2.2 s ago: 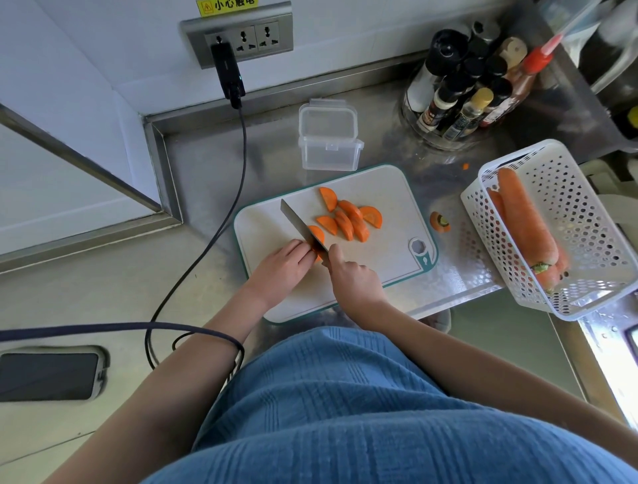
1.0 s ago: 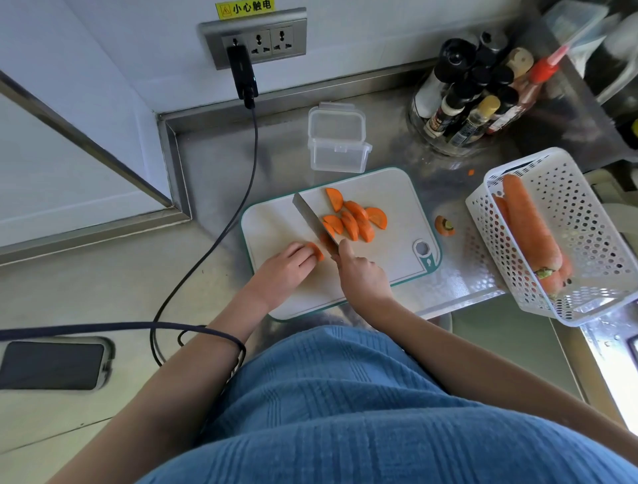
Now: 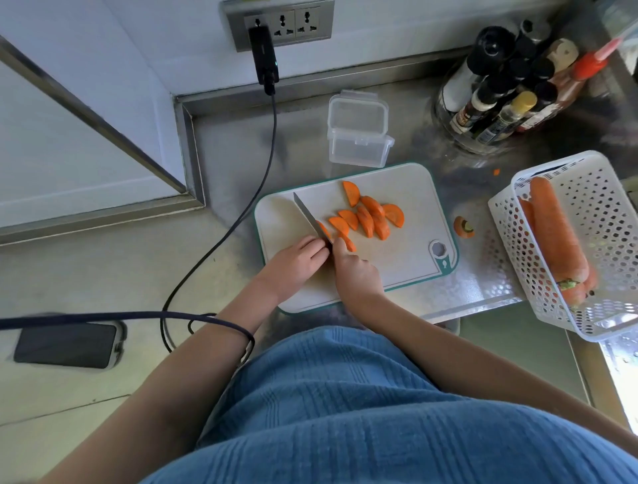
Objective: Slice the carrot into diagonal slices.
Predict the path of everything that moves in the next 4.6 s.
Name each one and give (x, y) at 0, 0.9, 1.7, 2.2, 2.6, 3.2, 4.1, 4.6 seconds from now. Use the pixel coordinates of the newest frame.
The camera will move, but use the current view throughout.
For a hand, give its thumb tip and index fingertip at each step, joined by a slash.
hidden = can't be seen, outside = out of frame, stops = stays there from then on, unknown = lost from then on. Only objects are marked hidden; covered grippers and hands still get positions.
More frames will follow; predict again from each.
kitchen knife: (313, 221) (323, 224) (315, 224) (318, 227) (325, 228) (318, 230) stops
left hand: (310, 261)/(321, 256) (309, 263)/(321, 253) (307, 258)/(315, 256) (300, 264)/(315, 256) (299, 270)/(312, 257) (302, 267)/(313, 257) (292, 272)/(309, 260) (296, 273)/(310, 258)
right hand: (350, 261)/(342, 241) (340, 257)/(348, 249) (344, 264)/(342, 249) (338, 258)/(345, 250) (341, 261)/(351, 255) (335, 263)/(343, 257) (342, 271)/(346, 259) (334, 265)/(343, 259)

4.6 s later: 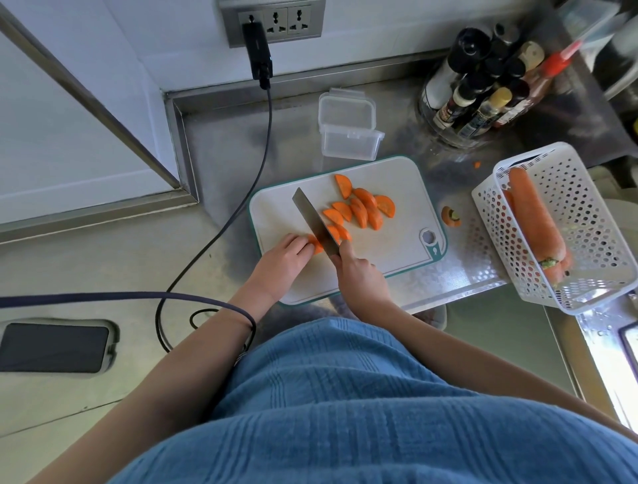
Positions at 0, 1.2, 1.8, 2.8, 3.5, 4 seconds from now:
kitchen knife: (317, 223) (318, 224) (315, 225) (304, 226) (308, 232) (304, 234)
left hand: (294, 266)/(307, 251) (292, 262)/(302, 256) (290, 268)/(302, 255) (288, 263)/(300, 255) (285, 272)/(297, 263) (287, 271)/(297, 264)
right hand: (332, 254)/(340, 249) (337, 256)/(342, 248) (331, 256)/(339, 254) (326, 260)/(331, 256) (324, 264)/(333, 260) (329, 270)/(329, 260)

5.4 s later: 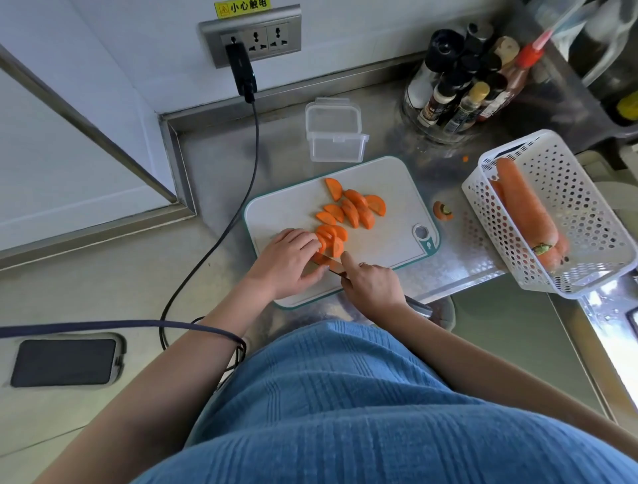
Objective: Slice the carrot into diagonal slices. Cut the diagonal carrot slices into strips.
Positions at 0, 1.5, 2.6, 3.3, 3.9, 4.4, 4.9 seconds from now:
kitchen knife: (337, 271) (397, 223) stops
stack of carrot slices: (357, 210) (357, 210) (357, 210) (365, 219) (372, 228) (356, 247) (349, 253)
pile of loose carrot slices: (331, 239) (334, 230) (346, 202) (337, 202) stops
left hand: (324, 261)/(315, 250) (330, 267)/(297, 229) (342, 220)/(332, 191) (353, 226)/(364, 200) (374, 237)/(369, 215) (368, 248)/(356, 237) (355, 269)/(344, 232)
right hand: (350, 291)/(350, 263) (407, 256)/(412, 257) (413, 256)/(415, 252) (414, 251)/(417, 246) (413, 250)/(417, 247) (407, 253)/(411, 252) (409, 255)/(413, 254)

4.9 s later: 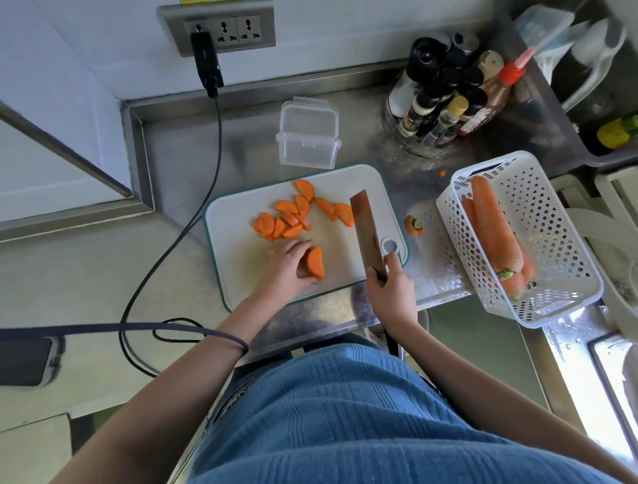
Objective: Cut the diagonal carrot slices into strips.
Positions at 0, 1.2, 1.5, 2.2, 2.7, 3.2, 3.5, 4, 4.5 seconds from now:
kitchen knife: (367, 234) (388, 234) (388, 232) (392, 236) (378, 226) stops
stack of carrot slices: (313, 262) (329, 263) stops
half-moon carrot slice: (304, 190) (304, 190) (304, 190) (304, 190) (311, 192) (318, 186) (331, 214) hidden hidden
half-moon carrot slice: (344, 214) (344, 214) (344, 214) (348, 215) (337, 217) (337, 217) (337, 217) (340, 214) (333, 205)
half-moon carrot slice: (326, 208) (327, 204) (336, 204) (345, 213) (332, 221) (332, 221) (332, 221) hidden hidden
left hand: (318, 280)/(309, 241) (326, 208)/(324, 192) (341, 209)/(346, 204) (344, 220)/(344, 204) (299, 191)/(306, 174) (314, 191)/(313, 183) (329, 221)/(326, 213) (338, 219)/(330, 207) (332, 207)/(322, 199)
right hand: (373, 270)/(377, 269) (390, 268)/(396, 270) (390, 267)/(396, 269) (394, 270)/(400, 274) (381, 261)/(386, 261) stops

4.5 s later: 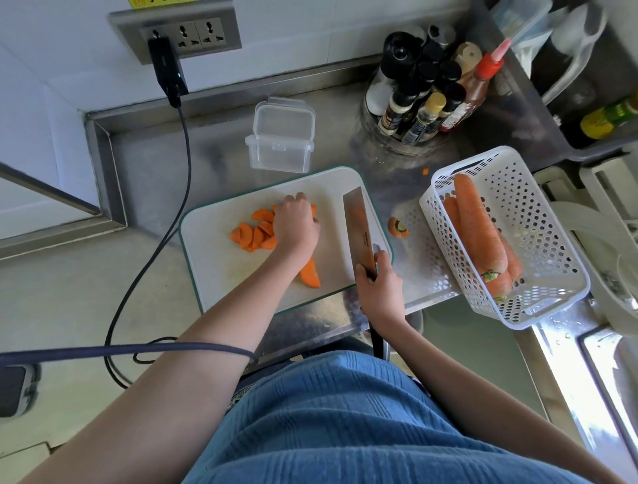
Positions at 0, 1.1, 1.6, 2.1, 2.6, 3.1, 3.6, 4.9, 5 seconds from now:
kitchen knife: (359, 232) (371, 254) (365, 251) (360, 248) (364, 250) (362, 243) (356, 247) (332, 233) (325, 230)
stack of carrot slices: (310, 273) (310, 273) (310, 273) (310, 273) (310, 273) (310, 273) (310, 273) (315, 245) (314, 246)
pile of loose carrot slices: (255, 232) (248, 226) (239, 218) (248, 219) (248, 219) (227, 222) (255, 233) (230, 227) (230, 227)
left hand: (313, 213)/(301, 205) (312, 248)/(330, 228) (295, 233)/(308, 210) (314, 243)/(324, 196) (313, 215)/(322, 186) (275, 227)/(278, 201) (243, 206)/(238, 193) (315, 262)/(307, 236) (306, 273)/(306, 257)
right hand: (363, 267)/(367, 268) (370, 284)/(376, 292) (363, 282)/(368, 286) (359, 280)/(364, 287) (363, 281)/(368, 287) (361, 275)/(366, 283) (356, 279)/(361, 287) (337, 270)/(343, 278) (335, 266)/(339, 272)

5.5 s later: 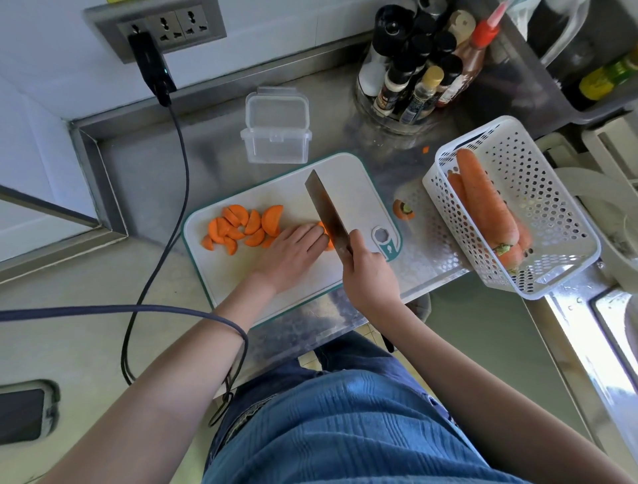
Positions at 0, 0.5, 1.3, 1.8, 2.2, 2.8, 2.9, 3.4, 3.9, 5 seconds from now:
kitchen knife: (329, 216) (322, 212) (315, 214) (317, 211) (346, 195) (368, 203) (368, 203) (374, 203) (377, 206) (347, 214)
left hand: (310, 246)/(322, 236) (310, 248)/(323, 235) (311, 250)/(325, 236) (311, 253)/(326, 237) (306, 251)/(324, 232) (315, 247)/(322, 229) (316, 248)/(322, 230) (322, 246)/(326, 221) (325, 239)/(326, 219) (335, 258)/(327, 234)
right hand: (345, 245)/(349, 251) (342, 247)/(347, 252) (344, 267)/(336, 246) (334, 252)/(340, 250) (353, 231)/(361, 239) (374, 239)/(382, 247) (374, 240)/(381, 248) (379, 236)/(386, 247) (381, 238)/(388, 249) (357, 245)/(363, 248)

